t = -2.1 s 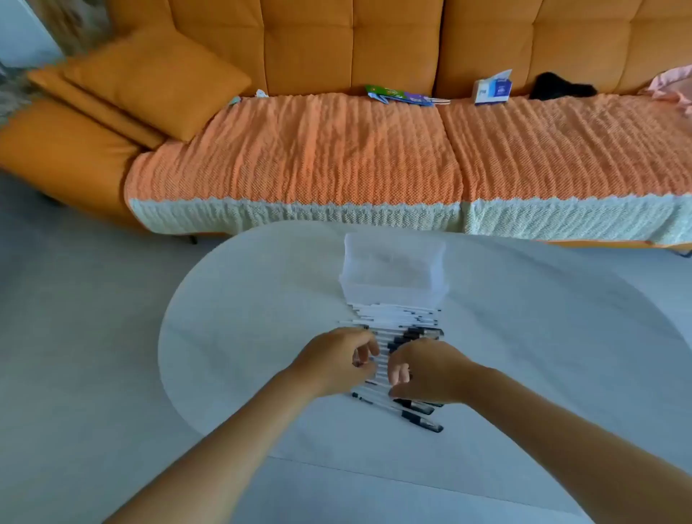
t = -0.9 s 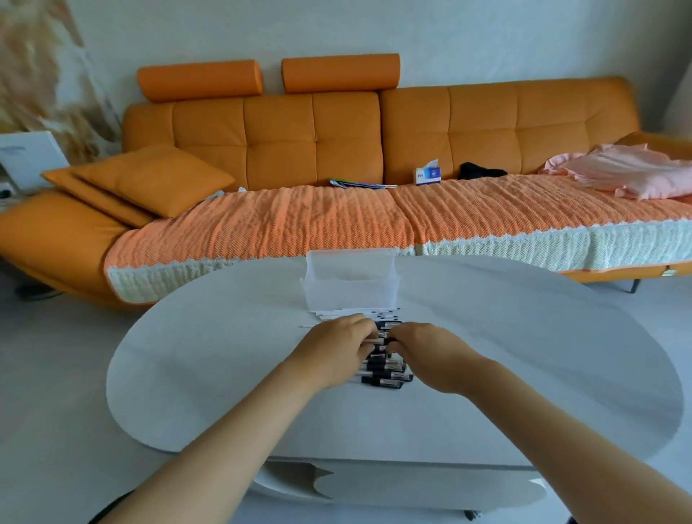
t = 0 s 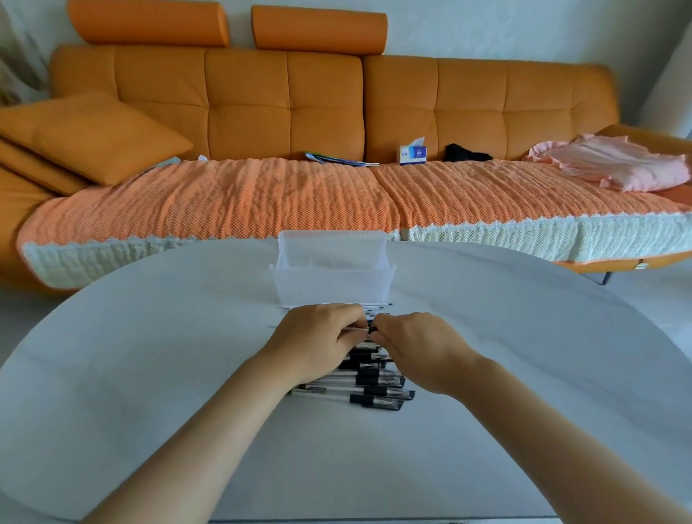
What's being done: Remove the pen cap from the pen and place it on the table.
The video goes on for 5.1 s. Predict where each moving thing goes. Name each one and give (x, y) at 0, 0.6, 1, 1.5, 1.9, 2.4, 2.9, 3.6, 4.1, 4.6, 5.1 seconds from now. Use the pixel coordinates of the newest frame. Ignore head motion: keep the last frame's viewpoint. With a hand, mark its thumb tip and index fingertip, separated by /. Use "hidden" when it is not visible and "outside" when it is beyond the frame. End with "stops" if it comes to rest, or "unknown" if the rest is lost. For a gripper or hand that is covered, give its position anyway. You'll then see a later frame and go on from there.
clear pen barrel with black grip: (359, 328) (366, 327) (360, 326) (372, 332) (364, 326) (356, 333) (362, 330) (365, 336) (367, 328) (374, 331) (446, 383)
clear pen cap with black clip: hidden hidden (398, 328) (394, 331) hidden hidden hidden (387, 279) (385, 297) (383, 313) (382, 327)
left hand: (367, 328)/(359, 330) (369, 329)/(362, 335) (376, 331)/(372, 325) (375, 331)/(373, 352) (369, 321)/(362, 339) (364, 333)/(360, 340) (371, 332)/(373, 330) (377, 306)/(388, 301) (366, 326)/(359, 328) (358, 327)/(357, 340) (363, 327)/(366, 328)
right hand: (373, 329)/(391, 341) (381, 324)/(389, 334) (380, 326)/(379, 326) (394, 326)/(387, 326) (387, 322)/(382, 321) (373, 335)/(383, 342) (373, 332)/(381, 339) (383, 302)/(370, 302) (366, 330)/(375, 346) (358, 334)/(367, 328) (419, 342)/(423, 350)

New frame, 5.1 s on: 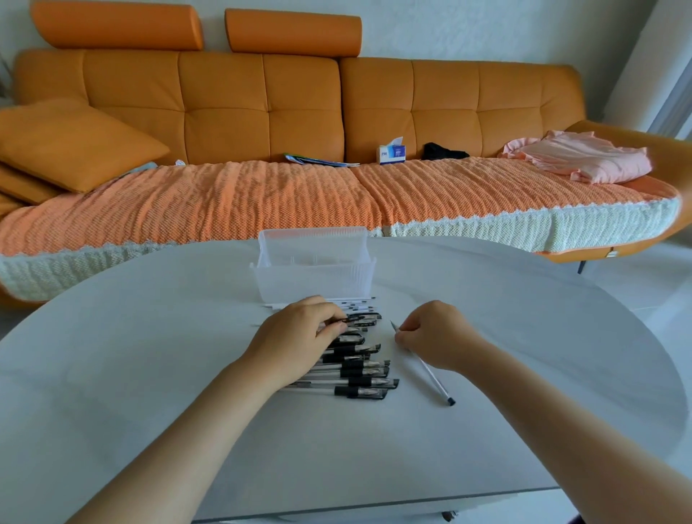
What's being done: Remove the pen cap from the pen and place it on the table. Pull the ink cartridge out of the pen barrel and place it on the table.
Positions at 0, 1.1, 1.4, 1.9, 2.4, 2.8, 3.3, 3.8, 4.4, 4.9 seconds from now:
clear pen barrel with black grip: (428, 371) (415, 373) (416, 370) (409, 321) (335, 324) (327, 330) (329, 335) (343, 332) (344, 334) (302, 318)
clear pen cap with black clip: (363, 319) (431, 309) stops
small silver pen tip cone: (395, 326) hidden hidden (413, 269) (372, 318) (356, 330) (359, 332) (365, 330) (364, 333) (386, 319)
left hand: (345, 320)/(348, 321) (416, 322)/(387, 318) (401, 327)/(391, 325) (416, 275)/(413, 270) (354, 323)/(362, 314) (347, 330)/(339, 325) (348, 336)/(347, 328) (352, 325)/(349, 331) (354, 327)/(344, 339) (317, 319)/(315, 311)
right hand: (401, 333)/(406, 340) (427, 308)/(427, 297) (433, 313)/(425, 297) (424, 300)/(421, 267) (369, 320)/(355, 302) (355, 322)/(354, 325) (356, 332)/(356, 333) (360, 331)/(367, 328) (362, 333)/(367, 332) (387, 318)/(391, 319)

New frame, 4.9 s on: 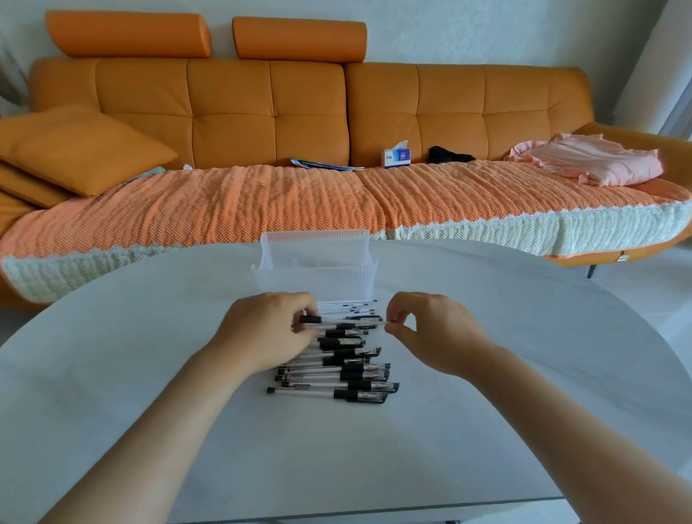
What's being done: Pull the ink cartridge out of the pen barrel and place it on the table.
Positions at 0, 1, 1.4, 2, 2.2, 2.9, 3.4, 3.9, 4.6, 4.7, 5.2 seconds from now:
clear pen barrel with black grip: (302, 320) (333, 321) (345, 333) (339, 323) (307, 306) (290, 311) (292, 309) (315, 307) (305, 309) (304, 310) (297, 311)
white ink cartridge: (348, 322) (366, 323) (403, 305) (411, 331) stops
white ink cartridge: hidden hidden hidden hidden hidden hidden hidden (338, 305) (353, 303) (353, 303) (343, 306)
left hand: (317, 321)/(315, 313) (349, 324)/(351, 319) (353, 333)/(362, 313) (344, 322)/(352, 306) (311, 303)/(322, 295) (294, 308)/(303, 300) (297, 306)/(306, 298) (320, 305)/(326, 301) (326, 303)/(330, 299) (322, 302)/(328, 302) (320, 308)/(328, 303)
right hand: (388, 321)/(392, 321) (371, 325)/(375, 327) (422, 324)/(426, 329) (414, 312)/(406, 301) (379, 304)/(369, 297) (334, 300)/(336, 307) (329, 303)/(328, 306) (352, 300)/(337, 297) (388, 303)/(370, 303) (386, 303)/(369, 303) (381, 305)/(363, 304)

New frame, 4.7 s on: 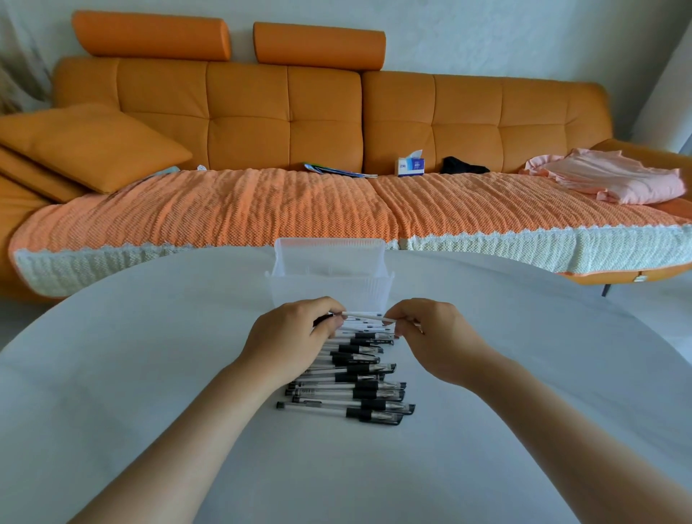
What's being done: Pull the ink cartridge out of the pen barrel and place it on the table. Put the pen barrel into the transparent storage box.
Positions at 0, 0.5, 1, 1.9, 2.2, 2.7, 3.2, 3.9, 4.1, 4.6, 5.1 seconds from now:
clear pen barrel with black grip: (318, 321) (311, 322) (320, 328) (368, 338) (401, 342) (419, 328) (391, 324) (369, 327) stops
white ink cartridge: (369, 317) (359, 318) (372, 324) (393, 336) hidden hidden hidden hidden hidden hidden hidden
small silver pen tip cone: hidden hidden hidden hidden hidden (433, 334) (433, 334) (416, 317) (405, 323) (394, 330) (393, 334)
left hand: (338, 314)/(343, 314) (335, 320)/(343, 315) (343, 324)/(349, 320) (394, 340)/(388, 337) (419, 342)/(419, 344) (436, 326)/(436, 331) (405, 322)/(408, 320) (387, 325)/(389, 318) (388, 324)/(392, 319) (389, 332)/(392, 326) (386, 333)/(384, 333)
right hand: (403, 318)/(385, 316) (398, 319)/(379, 317) (401, 325)/(397, 319) (398, 333)/(400, 338) (428, 341)/(428, 357) (463, 330)/(458, 340) (439, 352)/(436, 345) (419, 316)/(415, 315) (408, 326)/(409, 322) (394, 329)/(397, 327) (394, 331)/(397, 337)

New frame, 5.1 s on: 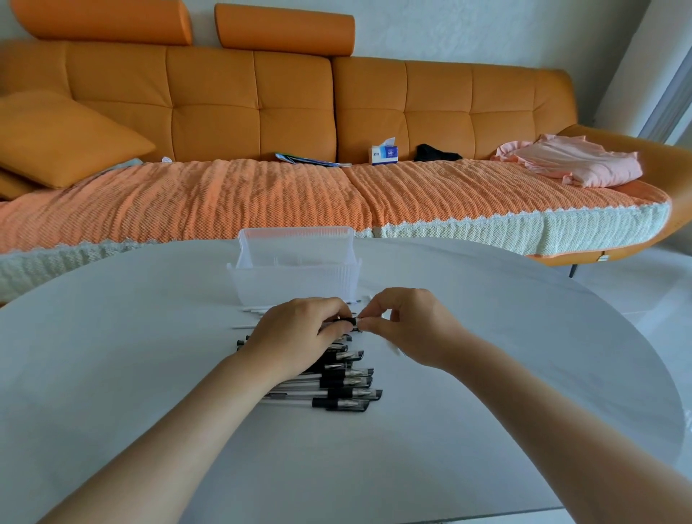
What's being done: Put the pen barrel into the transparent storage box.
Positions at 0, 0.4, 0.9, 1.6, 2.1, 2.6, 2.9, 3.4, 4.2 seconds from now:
clear pen barrel with black grip: (333, 320) (335, 319) (340, 320) (361, 314) (369, 301) (356, 308) (336, 309) (329, 311) (332, 316)
clear pen cap with black clip: (424, 309) (424, 309) (424, 309) (424, 309) (424, 309) (417, 312) (404, 307) (387, 293) (365, 313)
small silver pen tip cone: (358, 321) (360, 320) (367, 320) (383, 315) (395, 300) (382, 307) (364, 305) (360, 306) hidden
left hand: (351, 320)/(350, 321) (353, 322)/(353, 318) (352, 321)/(358, 320) (367, 315)/(375, 313) (372, 300)/(381, 296) (360, 308)/(369, 302) (343, 311)/(350, 302) (342, 312)/(347, 303) (340, 315)/(342, 317)
right hand: (360, 318)/(363, 324) (360, 314)/(364, 326) (367, 310)/(373, 331) (382, 314)/(384, 323) (439, 291)/(435, 286) (408, 308)/(409, 309) (399, 303)/(395, 302) (381, 291)/(375, 279) (357, 312)/(352, 316)

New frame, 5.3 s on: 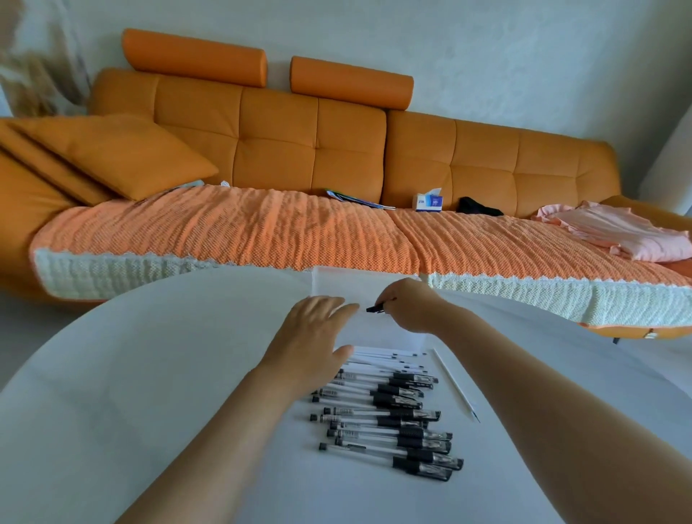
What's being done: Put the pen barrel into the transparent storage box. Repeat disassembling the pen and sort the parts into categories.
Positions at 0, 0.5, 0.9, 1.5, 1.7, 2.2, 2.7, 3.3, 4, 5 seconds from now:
clear pen barrel with black grip: (378, 309) (363, 343) stops
white ink cartridge: (456, 384) (456, 384) (456, 384) (458, 393) (466, 396) (487, 362) (426, 370) (422, 371) (434, 369) (454, 366)
left hand: (356, 338)/(359, 293) (361, 335)/(359, 292) (422, 350)/(427, 327) (471, 394)/(480, 398) (482, 400)/(486, 403) (494, 362)/(497, 364) (432, 370)/(431, 370) (428, 372)/(431, 374) (437, 373)/(444, 379) (415, 378)/(417, 358)
right hand: (396, 301)/(378, 301) (366, 302)/(375, 320) (461, 341)/(447, 336) (477, 401)/(471, 394) (487, 399)/(482, 400) (513, 390)/(503, 384) (461, 375)/(455, 376) (448, 373)/(442, 375) (446, 367)/(457, 387) (498, 376)/(495, 383)

